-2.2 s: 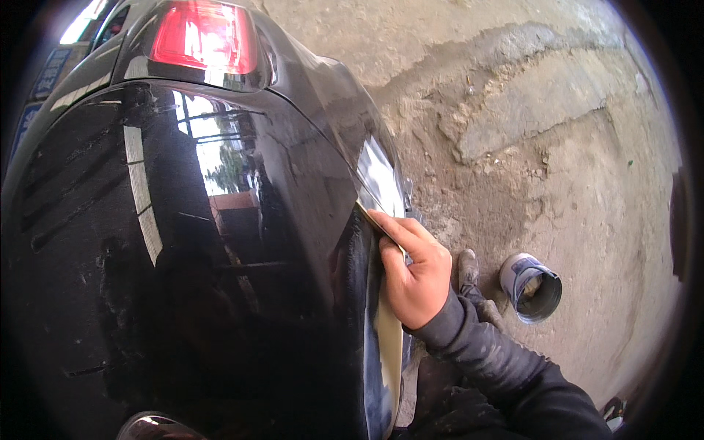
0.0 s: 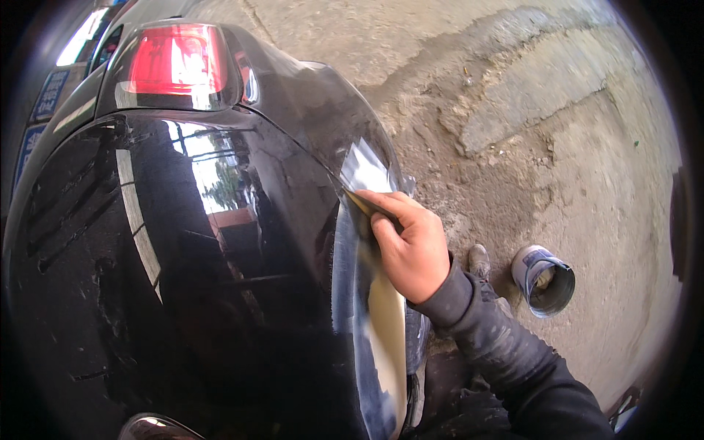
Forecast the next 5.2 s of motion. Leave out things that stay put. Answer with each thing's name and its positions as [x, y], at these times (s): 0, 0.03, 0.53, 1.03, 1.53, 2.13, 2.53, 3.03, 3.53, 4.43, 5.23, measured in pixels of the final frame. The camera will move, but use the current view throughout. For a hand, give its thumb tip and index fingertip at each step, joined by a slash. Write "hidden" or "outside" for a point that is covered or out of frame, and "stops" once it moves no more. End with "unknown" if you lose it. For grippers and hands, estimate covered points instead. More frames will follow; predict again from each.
small putty spreader: [372, 207] [371, 207] [364, 224] [363, 257] [363, 325] [385, 378] [407, 222] [389, 217] [386, 242] [384, 355] [383, 428]
right hand: [381, 217]/[363, 194] [381, 218]/[364, 195] [377, 232]/[359, 205] [382, 268]/[356, 236] [380, 339]/[352, 306] [378, 401]/[356, 376] [414, 228]/[397, 212] [399, 224]/[385, 209] [394, 251]/[380, 227] [389, 372]/[372, 352] [385, 429]/[374, 432]

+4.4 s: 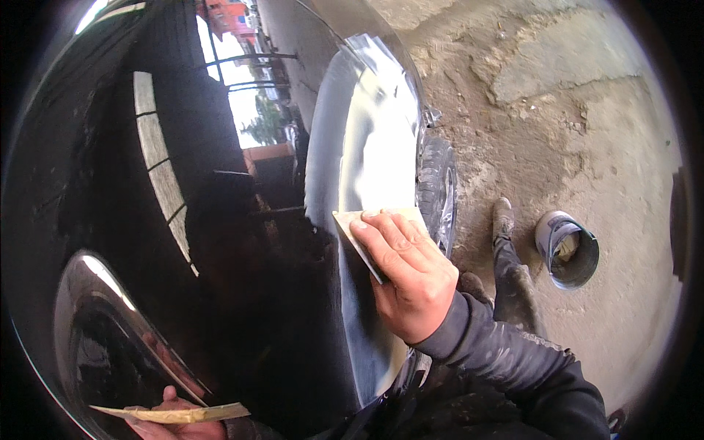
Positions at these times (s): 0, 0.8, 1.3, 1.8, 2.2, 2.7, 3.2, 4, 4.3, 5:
small putty spreader: [380, 236] [369, 343] [381, 366] [382, 377] [460, 397] outside hidden outside outside [449, 115]
wide metal blade with yellow body filler: [171, 414] outside outside [181, 413] [206, 420] outside outside outside outside [244, 407]
left hand: [160, 380]/[114, 394] outside outside outside/[149, 426] outside/[171, 422] outside outside outside outside [214, 426]/[198, 394]
right hand: [385, 267]/[364, 222] [373, 349]/[356, 342] [380, 378]/[364, 371] [378, 392]/[363, 388] [455, 404]/[454, 394] outside unknown

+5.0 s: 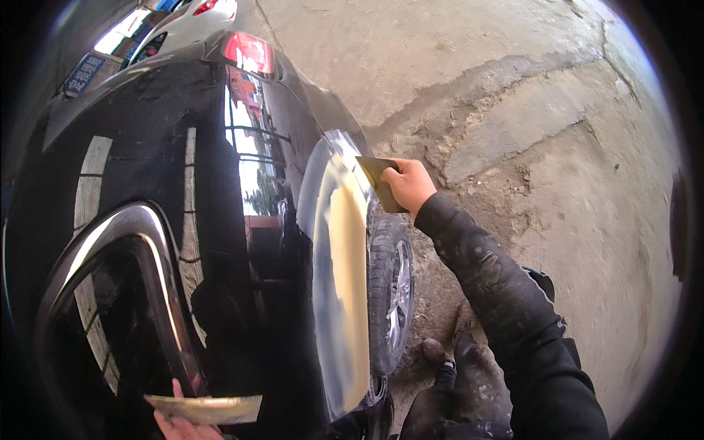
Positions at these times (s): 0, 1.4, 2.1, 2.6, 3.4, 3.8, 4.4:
small putty spreader: [383, 181] [357, 192] [352, 290] [359, 335] [359, 377] [402, 402] hidden
wide metal blade with yellow body filler: [206, 409] [213, 425] [192, 415] [188, 401] [145, 345] [170, 357] outside
left hand: [172, 417]/[161, 389] [165, 430]/[147, 402] [155, 390]/[139, 394] [153, 398]/[143, 392] [117, 394]/[97, 371] [138, 396]/[127, 367] outside
right hand: [386, 174]/[375, 168] [368, 201]/[356, 182] [366, 305]/[349, 277] [357, 351]/[347, 330] [354, 394]/[345, 379] [406, 415]/[394, 403] unknown

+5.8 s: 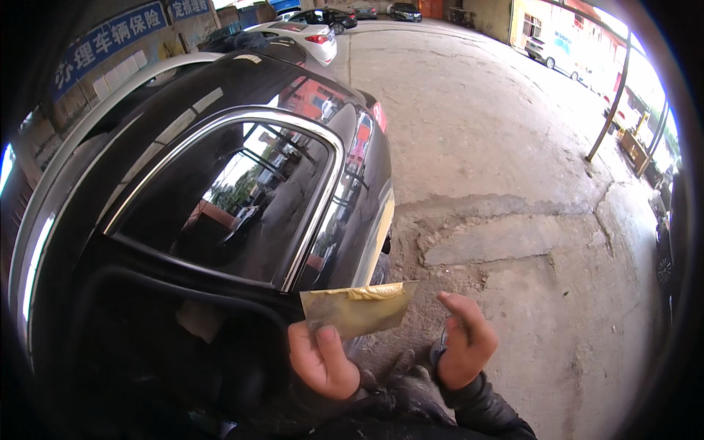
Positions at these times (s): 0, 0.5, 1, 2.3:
small putty spreader: [456, 319] [387, 292] [389, 221] [374, 236]
wide metal blade with yellow body filler: [356, 309] [340, 281] [270, 296] [249, 253]
left hand: [324, 328]/[332, 328] [319, 302]/[313, 297] [256, 291]/[228, 275] [256, 241]/[217, 217]
right hand: [445, 323]/[444, 303] [372, 323]/[362, 298] [391, 226]/[387, 214] [379, 247]/[375, 227]

